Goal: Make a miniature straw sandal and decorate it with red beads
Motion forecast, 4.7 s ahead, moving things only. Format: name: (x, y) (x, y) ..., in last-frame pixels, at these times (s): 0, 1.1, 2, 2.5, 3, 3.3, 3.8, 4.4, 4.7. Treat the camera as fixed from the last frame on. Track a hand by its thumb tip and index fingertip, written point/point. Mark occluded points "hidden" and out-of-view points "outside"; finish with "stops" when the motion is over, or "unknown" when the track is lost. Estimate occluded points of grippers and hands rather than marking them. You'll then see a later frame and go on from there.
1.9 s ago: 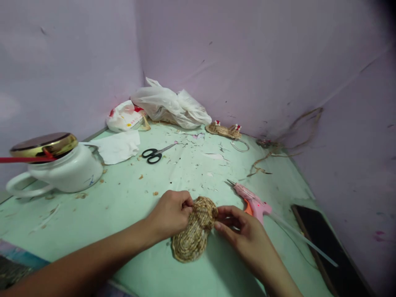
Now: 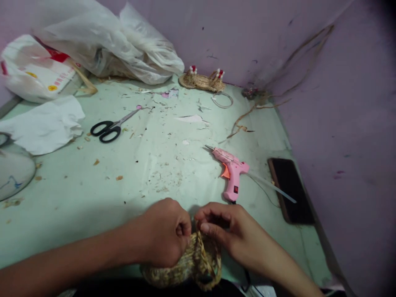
plain woven straw sandal: (189, 262) (181, 196) (185, 193) (186, 189) (185, 191) stops
pink hot glue gun: (231, 168) (231, 168) (231, 168) (231, 168) (244, 171) (236, 183) (230, 194) (226, 193) (225, 194)
left hand: (181, 240)/(186, 252) (177, 186)/(169, 186) (180, 180)/(178, 182) (173, 170)/(170, 172) (171, 174)/(168, 174) (171, 175)/(168, 176) (170, 173)/(166, 178) (170, 174)/(168, 178) (172, 174)/(169, 177)
right hand: (203, 228)/(195, 231) (213, 183)/(202, 159) (194, 184)/(191, 153) (232, 182)/(239, 194) (233, 189)/(232, 181) (226, 203)/(222, 195) (222, 210)/(214, 187) (219, 207)/(221, 178) (217, 207)/(219, 178)

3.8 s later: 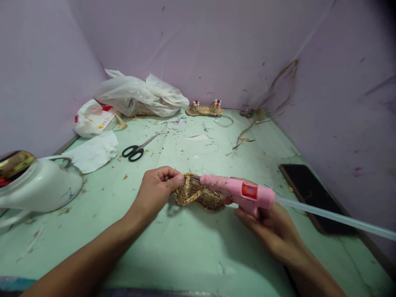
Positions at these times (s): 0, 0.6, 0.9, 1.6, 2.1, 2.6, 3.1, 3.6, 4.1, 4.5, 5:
plain woven straw sandal: (198, 193) (198, 192) (198, 192) (199, 192) (197, 194) (198, 193) (206, 198) (207, 194) (200, 190) (192, 190) (189, 191)
pink hot glue gun: (241, 193) (239, 194) (238, 195) (247, 200) (238, 204) (240, 205) (273, 185) (255, 175) (252, 176) stops
left hand: (186, 176)/(182, 182) (187, 177)/(184, 182) (188, 177)/(185, 181) (187, 179)/(186, 180) (185, 179)/(188, 181) (186, 180)/(189, 181) (187, 186)/(191, 185) (188, 185)/(188, 185) (185, 181)/(182, 184) (171, 195)/(182, 180) (172, 197)/(185, 187)
right hand: (237, 208)/(226, 187) (234, 208)/(231, 179) (233, 209)/(230, 180) (238, 213)/(228, 190) (236, 214)/(221, 187) (239, 212)/(230, 182) (256, 203)/(248, 203) (249, 175)/(248, 187) (225, 195)/(230, 166) (199, 207)/(195, 164) (206, 208)/(192, 166)

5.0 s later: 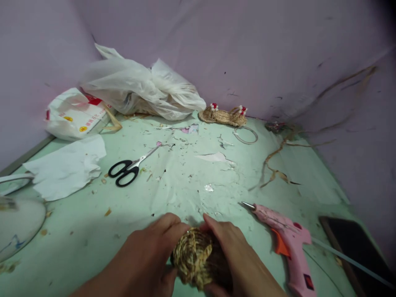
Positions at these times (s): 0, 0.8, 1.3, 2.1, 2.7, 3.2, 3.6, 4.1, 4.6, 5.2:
plain woven straw sandal: (198, 258) (197, 258) (202, 276) (187, 235) (206, 230) (212, 233) (209, 231) (204, 237) (211, 243) (201, 245)
left hand: (170, 268)/(191, 249) (171, 258)/(190, 242) (169, 235)/(181, 229) (177, 253)/(175, 261) (188, 248)/(183, 229) (200, 251)/(192, 230) (192, 258)/(187, 220) (185, 255)/(176, 248) (187, 255)/(179, 244) (184, 254)/(173, 247)
right hand: (218, 278)/(206, 218) (212, 274)/(200, 216) outside/(215, 220) (229, 257)/(224, 216) (215, 234)/(206, 224) (220, 237)/(215, 233) (220, 236)/(221, 238) (214, 242)/(208, 229) (236, 244)/(214, 225) (220, 241)/(207, 228)

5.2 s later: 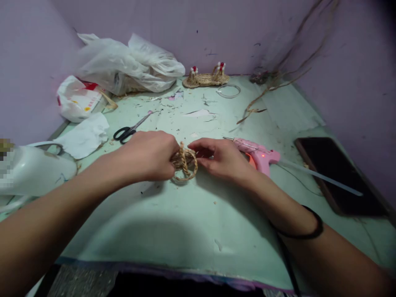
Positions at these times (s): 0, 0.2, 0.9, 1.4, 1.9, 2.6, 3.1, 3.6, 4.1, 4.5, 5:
plain woven straw sandal: (184, 163) (185, 167) (187, 167) (188, 166) (189, 166) (188, 167) (188, 167) (179, 173) (167, 180) (169, 171) (167, 179)
left hand: (170, 165)/(164, 166) (171, 171)/(166, 172) (176, 171)/(173, 172) (181, 171)/(176, 170) (183, 171)/(176, 172) stops
right hand: (199, 160)/(188, 153) (198, 164)/(187, 163) (198, 165)/(190, 167) (198, 166)/(193, 168) (197, 166)/(194, 168) (196, 167)/(193, 168) (195, 166)/(191, 166) (190, 162)/(184, 133) (202, 163)/(190, 166) (214, 138)/(207, 145) (203, 159)/(199, 172)

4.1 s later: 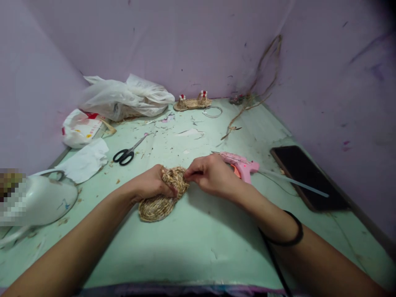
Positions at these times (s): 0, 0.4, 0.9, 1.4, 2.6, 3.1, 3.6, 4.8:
plain woven straw sandal: (164, 195) (165, 186) (163, 194) (179, 188) (178, 188) (180, 189) (179, 189) (177, 198)
left hand: (175, 197)/(177, 190) (173, 182)/(173, 173) (165, 184)/(167, 186) (185, 179)/(185, 169) (175, 186)/(181, 155) (169, 176)/(179, 177) (170, 180)/(178, 180) (171, 184)/(179, 186)
right hand: (194, 177)/(183, 181) (199, 156)/(194, 162) (193, 174)/(190, 185) (193, 163)/(190, 163) (197, 163)/(197, 166) (186, 187)/(179, 180) (192, 174)/(183, 173) (183, 181)/(182, 186)

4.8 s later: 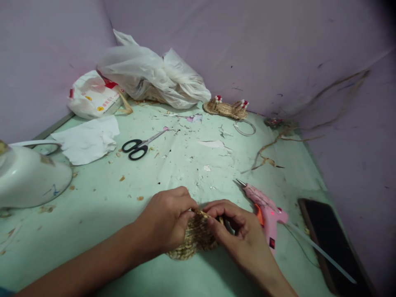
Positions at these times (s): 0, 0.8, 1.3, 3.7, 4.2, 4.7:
plain woven straw sandal: (195, 234) (203, 232) (206, 233) hidden (204, 235) (206, 237)
left hand: (189, 211)/(198, 216) (200, 212)/(204, 218) (201, 211)/(203, 217) unknown
right hand: (209, 217)/(205, 221) (227, 226)/(219, 211) (236, 234)/(229, 229) unknown

